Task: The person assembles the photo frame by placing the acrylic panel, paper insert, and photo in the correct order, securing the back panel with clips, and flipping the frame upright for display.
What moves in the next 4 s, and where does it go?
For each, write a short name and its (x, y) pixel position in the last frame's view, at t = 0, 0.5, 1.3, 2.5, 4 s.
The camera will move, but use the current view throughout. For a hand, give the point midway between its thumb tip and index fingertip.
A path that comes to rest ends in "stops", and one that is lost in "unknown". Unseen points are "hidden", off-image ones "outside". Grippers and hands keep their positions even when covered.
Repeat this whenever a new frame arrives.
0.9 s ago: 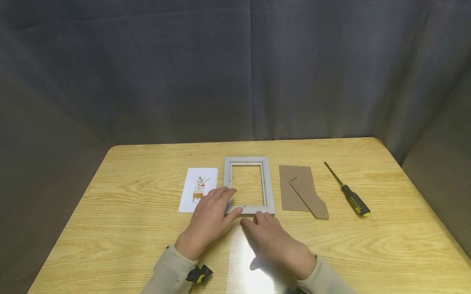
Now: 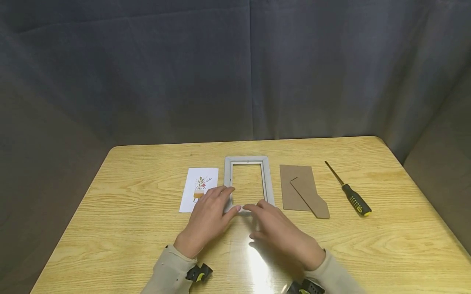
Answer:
clear acrylic panel: (258, 247) (263, 227) (265, 202) (262, 182) (253, 174)
right hand: (247, 218) (255, 203) (266, 184) (269, 162) (255, 151)

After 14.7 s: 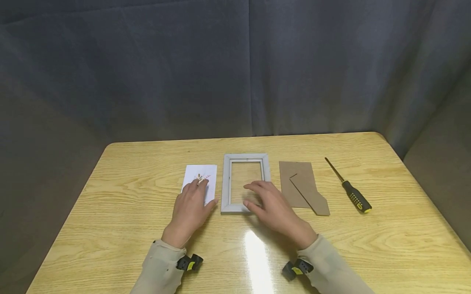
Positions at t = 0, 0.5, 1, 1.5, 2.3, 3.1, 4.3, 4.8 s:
white photo with flower print: (198, 186) (198, 187) (199, 184) (201, 181) (206, 178) (216, 176) (225, 186) (229, 193)
left hand: (215, 188) (212, 196) (204, 190) (200, 186) (203, 177) (210, 176) (214, 178) (218, 183)

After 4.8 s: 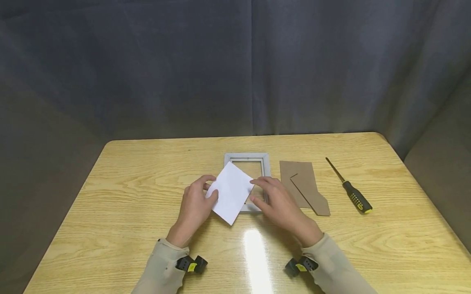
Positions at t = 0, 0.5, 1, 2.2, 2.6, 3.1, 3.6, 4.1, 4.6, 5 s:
white photo with flower print: (230, 193) (227, 183) (231, 176) (246, 179) stops
left hand: (219, 182) (218, 176) (223, 171) (239, 176) (242, 179) (244, 187) (240, 189) (241, 190) (240, 184) (237, 180)

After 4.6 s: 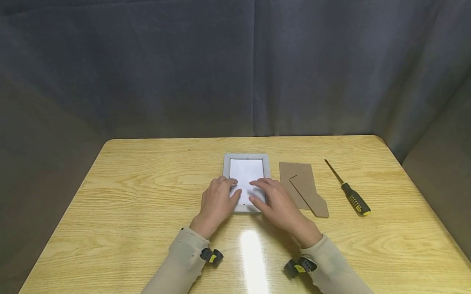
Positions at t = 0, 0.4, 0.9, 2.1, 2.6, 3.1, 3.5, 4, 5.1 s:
left hand: (240, 184) (237, 181) (234, 182) (238, 186) (239, 186) (241, 187) (244, 189) (246, 191) (253, 196)
right hand: (250, 188) (250, 188) (249, 188) (249, 189) (255, 185) (266, 178) (273, 176) (284, 175) (294, 183)

